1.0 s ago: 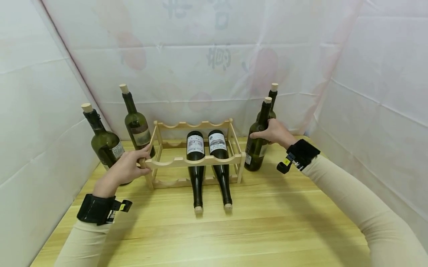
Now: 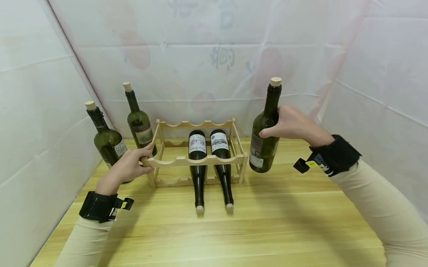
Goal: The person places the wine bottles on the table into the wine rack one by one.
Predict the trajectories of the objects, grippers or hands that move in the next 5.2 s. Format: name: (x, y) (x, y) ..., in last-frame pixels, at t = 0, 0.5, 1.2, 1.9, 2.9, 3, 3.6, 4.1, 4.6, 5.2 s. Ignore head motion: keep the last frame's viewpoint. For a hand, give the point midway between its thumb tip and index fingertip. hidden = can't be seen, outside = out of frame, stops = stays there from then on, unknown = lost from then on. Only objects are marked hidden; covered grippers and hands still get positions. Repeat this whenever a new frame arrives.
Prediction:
green wine bottle with cork: (265, 135) (262, 144) (241, 170) (216, 181) (181, 186) (178, 187) (163, 192) (154, 202) (149, 203) (153, 200)
right hand: (268, 129) (264, 142) (246, 175) (222, 190) (183, 195) (179, 195) (165, 200) (152, 211) stops

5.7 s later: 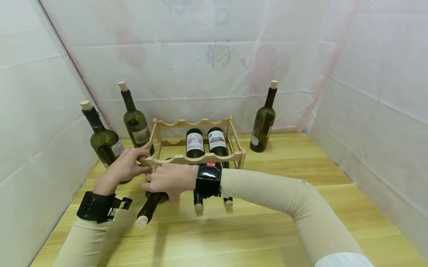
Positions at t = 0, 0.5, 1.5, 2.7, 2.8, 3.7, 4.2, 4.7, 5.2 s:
green wine bottle with cork: (158, 190) (163, 188) (168, 180) (166, 176) (166, 176) (167, 173) (167, 171) (168, 163) (171, 160)
right hand: (160, 196) (161, 200) (166, 195) (172, 197) (171, 197) (167, 202) (166, 195) (166, 190) (169, 186)

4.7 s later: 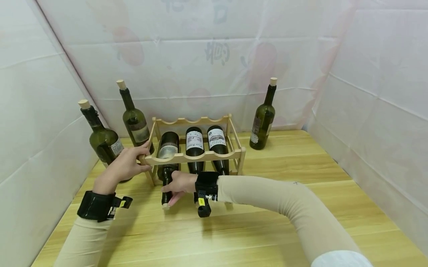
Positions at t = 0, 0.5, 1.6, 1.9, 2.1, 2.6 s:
right hand: (166, 189) (169, 185) (175, 188) (180, 183) (182, 180) (190, 161)

